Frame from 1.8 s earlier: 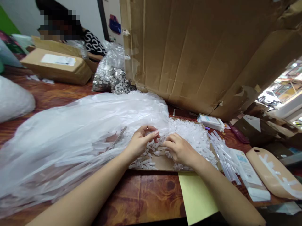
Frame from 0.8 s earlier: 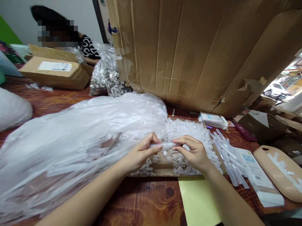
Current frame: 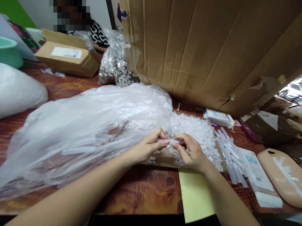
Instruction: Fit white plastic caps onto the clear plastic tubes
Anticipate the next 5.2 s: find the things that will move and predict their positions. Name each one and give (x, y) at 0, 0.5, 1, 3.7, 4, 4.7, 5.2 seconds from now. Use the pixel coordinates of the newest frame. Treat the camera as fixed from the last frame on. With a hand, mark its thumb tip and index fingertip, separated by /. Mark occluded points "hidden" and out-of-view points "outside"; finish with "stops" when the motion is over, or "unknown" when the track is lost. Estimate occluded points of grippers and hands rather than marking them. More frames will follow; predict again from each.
left hand: (170, 142)/(163, 144) (171, 143)/(162, 143) (171, 142)/(162, 144) (126, 129)/(120, 127) unknown
right hand: (174, 146)/(173, 141) (175, 142)/(175, 146) (176, 146)/(174, 145) (169, 144)/(164, 145) (185, 147)/(184, 146) (187, 151)/(186, 152) (180, 145)/(180, 146)

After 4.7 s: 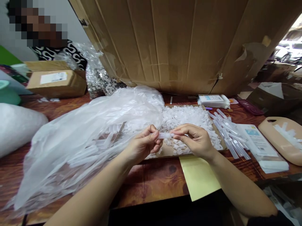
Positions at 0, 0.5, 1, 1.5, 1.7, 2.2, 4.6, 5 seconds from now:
clear plastic tube: (163, 136) (161, 134) (144, 132) (161, 130) (160, 131) (163, 133) hidden hidden
left hand: (161, 133)/(154, 137) (162, 131)/(154, 135) (151, 124)/(144, 128) (155, 127)/(149, 133) (156, 128)/(150, 134) (162, 131)/(155, 135) unknown
right hand: (175, 137)/(174, 138) (170, 134)/(171, 135) (161, 149)/(160, 151) (169, 131)/(169, 127) (168, 133)/(166, 130) (168, 129)/(170, 138) (159, 142)/(156, 146) (156, 138)/(156, 140)

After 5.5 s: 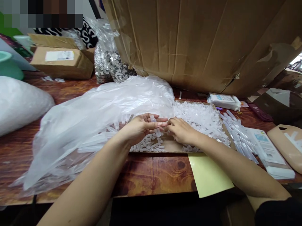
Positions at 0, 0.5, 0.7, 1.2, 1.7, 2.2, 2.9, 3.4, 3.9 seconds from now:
clear plastic tube: (154, 121) (157, 119) (163, 127) (167, 135) (168, 134) (163, 126) (165, 128) (170, 134) (171, 135)
small white plastic cap: hidden hidden (174, 127) (173, 134) (173, 133) hidden hidden hidden hidden
small white plastic cap: hidden hidden hidden hidden hidden hidden (183, 128) (177, 133) (178, 134)
left hand: (163, 126)/(158, 117) (167, 121)/(167, 118) (170, 128)/(166, 131) (168, 138)/(167, 132) (169, 137)/(168, 130) (169, 130)/(164, 128) (173, 131)/(172, 127) (176, 138)/(169, 134) (169, 126)/(170, 120)
right hand: (169, 132)/(165, 133) (171, 134)/(166, 135) (175, 129)/(173, 128) (174, 134)/(173, 133) (173, 135)/(172, 135) (177, 142)/(175, 141) (179, 132)/(182, 128) (180, 134)/(174, 134) (176, 136)/(176, 136)

